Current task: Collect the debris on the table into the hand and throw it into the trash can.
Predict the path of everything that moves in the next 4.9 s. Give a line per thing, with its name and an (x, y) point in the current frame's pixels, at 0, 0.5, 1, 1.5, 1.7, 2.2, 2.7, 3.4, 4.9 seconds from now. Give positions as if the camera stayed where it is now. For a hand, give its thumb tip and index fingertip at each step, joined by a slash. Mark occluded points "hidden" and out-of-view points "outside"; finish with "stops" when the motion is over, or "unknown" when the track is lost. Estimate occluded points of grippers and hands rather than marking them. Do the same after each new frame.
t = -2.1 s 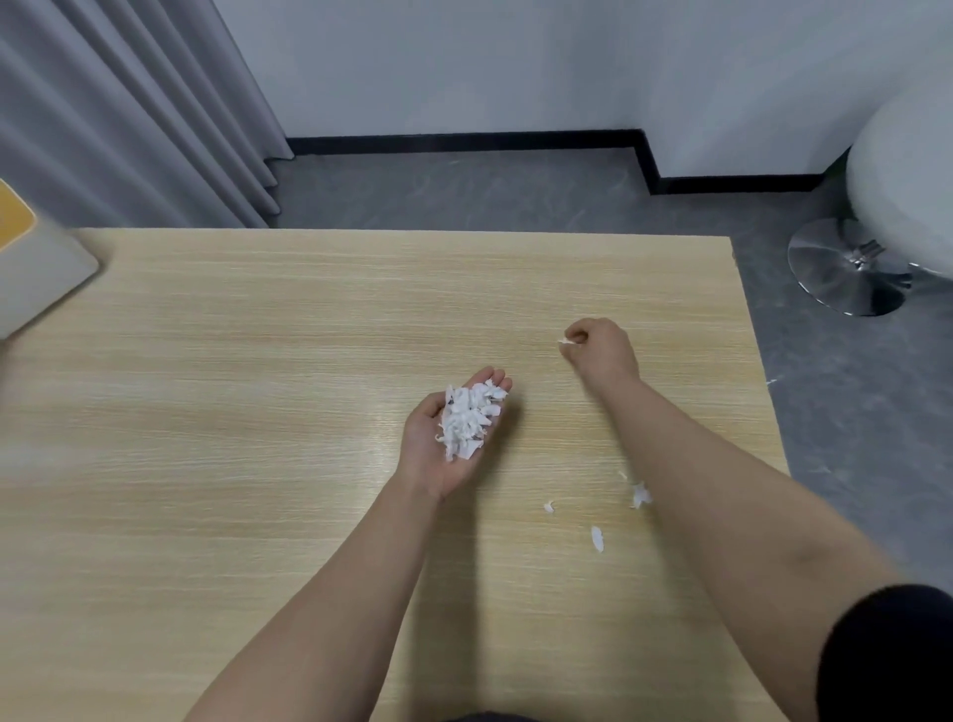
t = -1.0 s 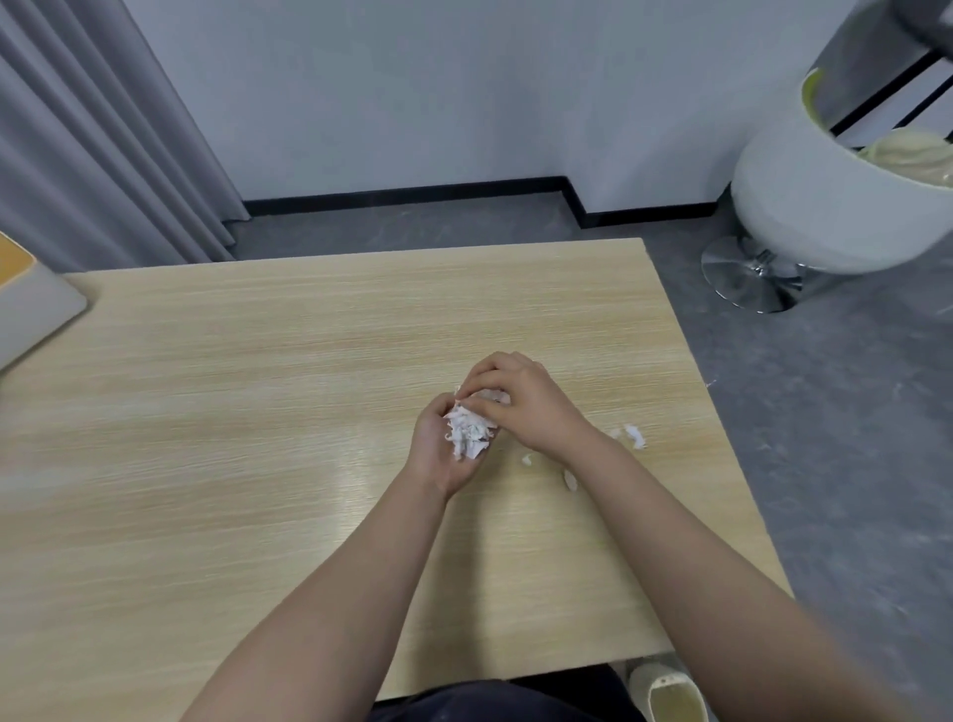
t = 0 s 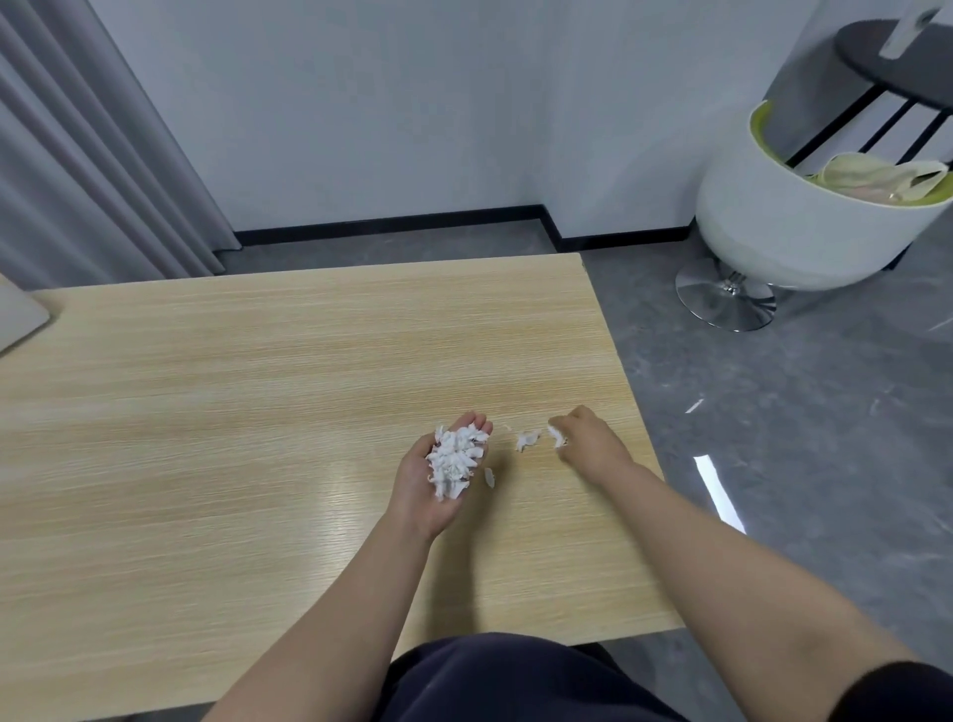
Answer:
pile of white paper scraps: (456, 459) (455, 477) (458, 485) (455, 483) (447, 484) (439, 492) (434, 491) (425, 488) (400, 512)
curved white paper scrap: (555, 436) (564, 464) (468, 444) hidden hidden hidden hidden hidden hidden
crumpled white paper scrap: (526, 441) (526, 441) (526, 441) (526, 441) (526, 441) (523, 443) (475, 435) hidden hidden
oblong white paper scrap: (488, 476) (488, 476) (488, 476) (488, 476) (488, 476) (488, 476) (488, 476) (488, 476) (394, 483)
left hand: (452, 432)/(483, 418) (449, 449)/(482, 438) (456, 455)/(483, 447) (450, 456)/(478, 442) (442, 456)/(474, 444) (433, 464)/(465, 452) (428, 464)/(458, 453) (419, 464)/(448, 449) (404, 469)/(417, 461)
right hand: (566, 447)/(552, 421) (570, 460)/(564, 463) (475, 439)/(468, 434) (485, 440)/(475, 433) (530, 423)/(520, 414) (519, 448)/(523, 437) (477, 435)/(475, 434) (478, 436)/(472, 432) (378, 490)/(375, 488)

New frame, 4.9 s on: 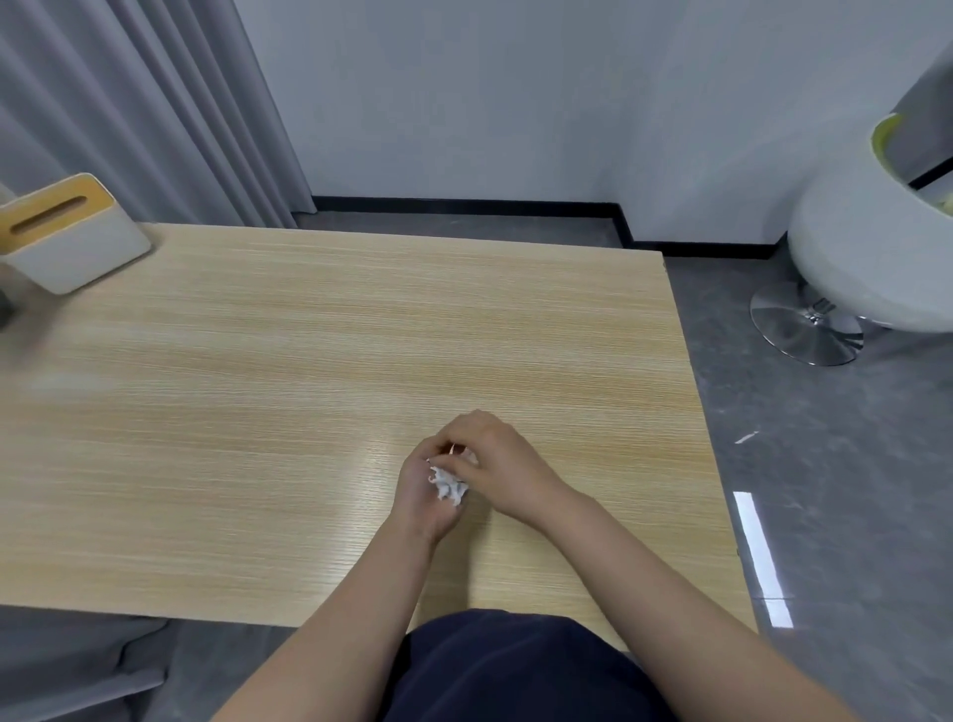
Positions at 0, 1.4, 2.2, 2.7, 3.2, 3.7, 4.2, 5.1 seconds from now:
pile of white paper scraps: (450, 481) (454, 465) (447, 477) (436, 468) (430, 463) (438, 456) (471, 456) (605, 434)
tiny white paper scrap: (518, 446) (518, 446) (503, 442) (496, 440) (481, 415) hidden hidden hidden
left hand: (460, 439)/(473, 433) (447, 445)/(481, 430) (467, 443)/(473, 440) (424, 456)/(451, 445) (425, 444)/(459, 432) (445, 436)/(473, 421) (465, 434)/(494, 422) (599, 411)/(645, 409)
right hand: (435, 453)/(431, 451) (521, 435)/(522, 438) (461, 451)/(447, 438) (499, 439)/(503, 426) (486, 415)/(483, 413) (437, 487)/(432, 479) (484, 446)/(482, 437) (673, 438)/(671, 402)

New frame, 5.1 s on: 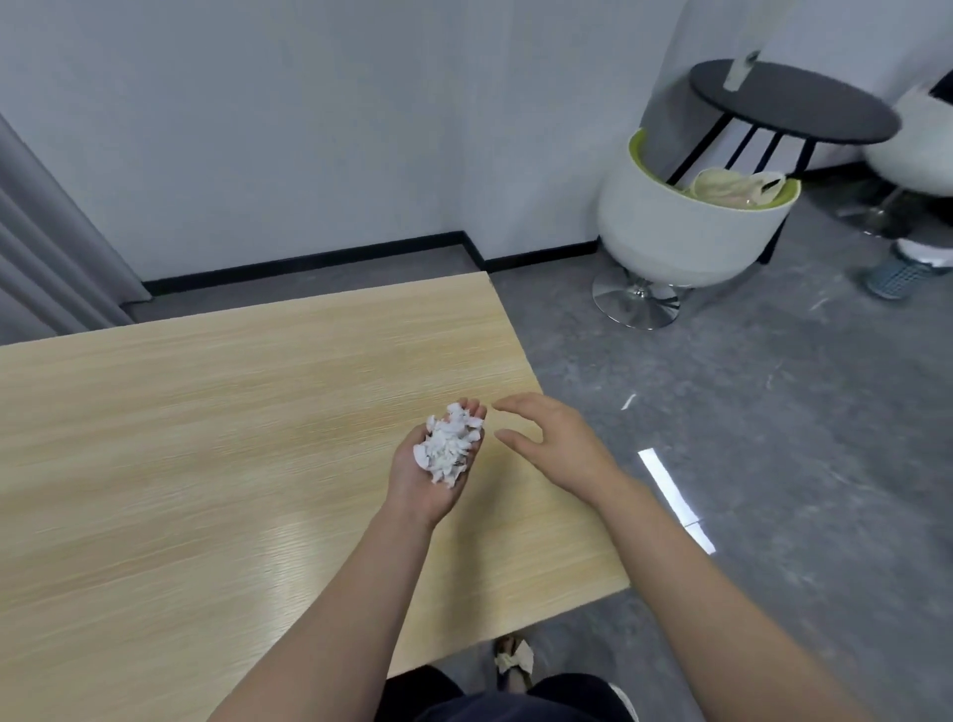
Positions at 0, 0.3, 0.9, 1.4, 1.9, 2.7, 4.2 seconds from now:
pile of white paper scraps: (448, 444) (488, 440) (653, 560) (741, 688) outside (622, 710) outside
left hand: (439, 425)/(474, 412) (480, 423)/(518, 419) (666, 546)/(717, 563) (767, 688)/outside outside (627, 706)/outside outside
right hand: (495, 430)/(490, 400) (538, 448)/(541, 418) (726, 628)/(741, 589) outside outside outside outside

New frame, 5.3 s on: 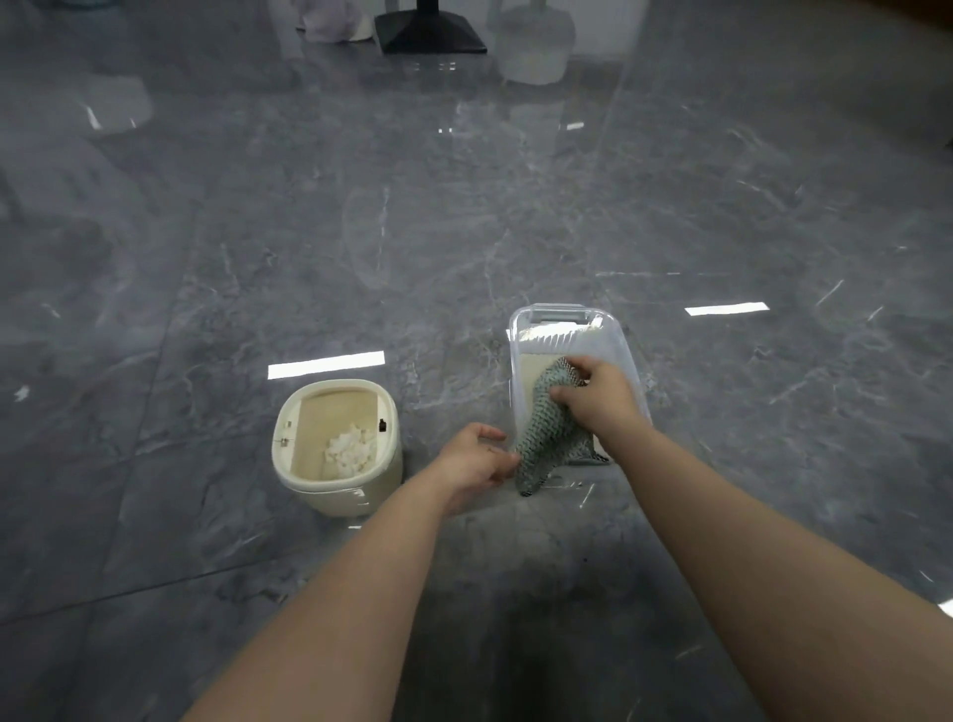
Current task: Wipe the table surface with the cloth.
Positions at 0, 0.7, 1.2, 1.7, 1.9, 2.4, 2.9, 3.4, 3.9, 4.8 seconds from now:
green woven cloth: (551, 423) (442, 396) (392, 295) hidden hidden hidden hidden hidden hidden hidden
left hand: (521, 455)/(507, 437) (403, 371)/(393, 361) (352, 258)/(338, 252) unknown
right hand: (551, 389)/(563, 357) (468, 381)/(472, 347) (441, 258)/(444, 249) unknown

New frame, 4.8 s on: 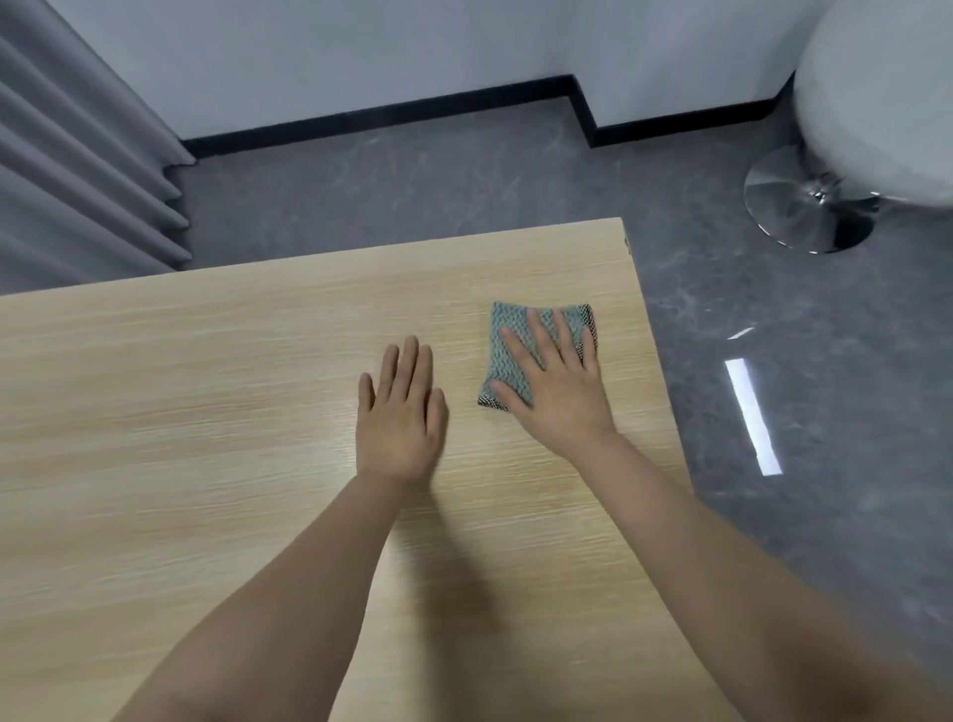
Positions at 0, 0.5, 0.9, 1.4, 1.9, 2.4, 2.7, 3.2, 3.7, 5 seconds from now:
green woven cloth: (538, 354) (569, 276) (528, 288) (591, 254) (598, 284) (532, 393) (597, 304) (600, 326) (553, 424) (556, 488)
right hand: (495, 382)/(510, 323) (526, 297)/(545, 250) (493, 313)/(504, 264) (551, 271)/(575, 229) (566, 303)/(580, 257) (513, 429)/(505, 376) (556, 325)/(574, 279) (565, 348)/(579, 299) (533, 462)/(524, 404) (538, 531)/(527, 463)

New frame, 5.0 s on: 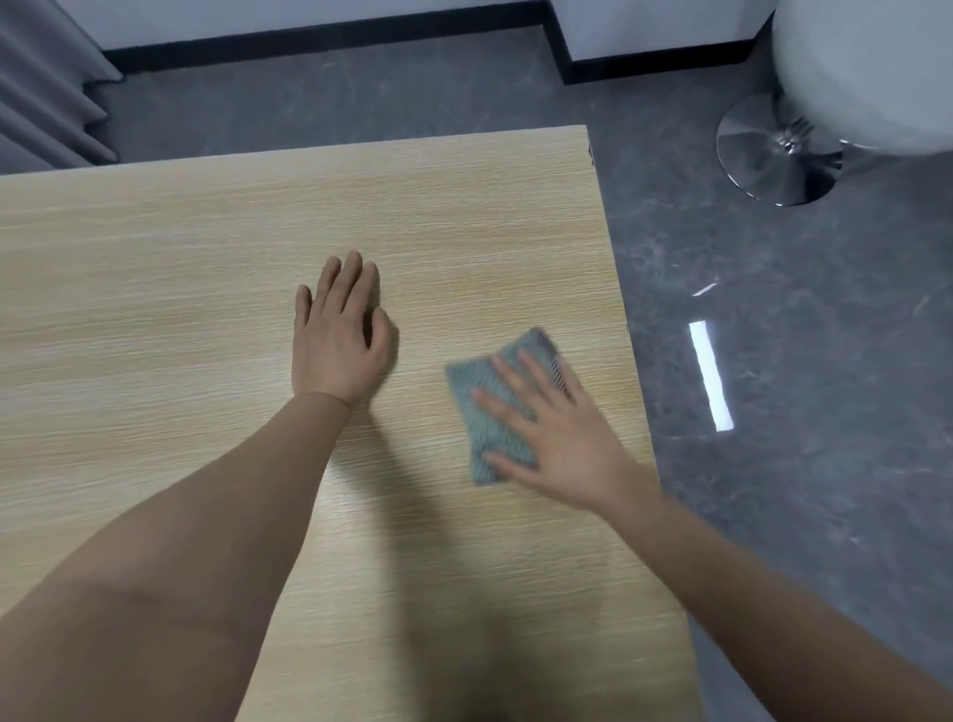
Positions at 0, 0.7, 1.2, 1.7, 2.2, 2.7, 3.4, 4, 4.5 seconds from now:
green woven cloth: (508, 405) (515, 463) (555, 402) (598, 343) (578, 446) (544, 582) (496, 652) (532, 676) (573, 689)
left hand: (374, 308)/(367, 260) (408, 422)/(400, 372) (405, 467)/(399, 404) (409, 526)/(400, 446) (405, 559)/(399, 476) (405, 571)/(397, 487) (383, 680)/(384, 577) (372, 706)/(377, 601) (370, 712)/(377, 599)
right hand: (488, 448)/(479, 381) (499, 514)/(481, 445) (514, 437)/(526, 368) (567, 365)/(583, 306) (551, 482)/(549, 408) (519, 638)/(509, 558) (472, 706)/(460, 626) outside/(499, 639) outside/(547, 645)

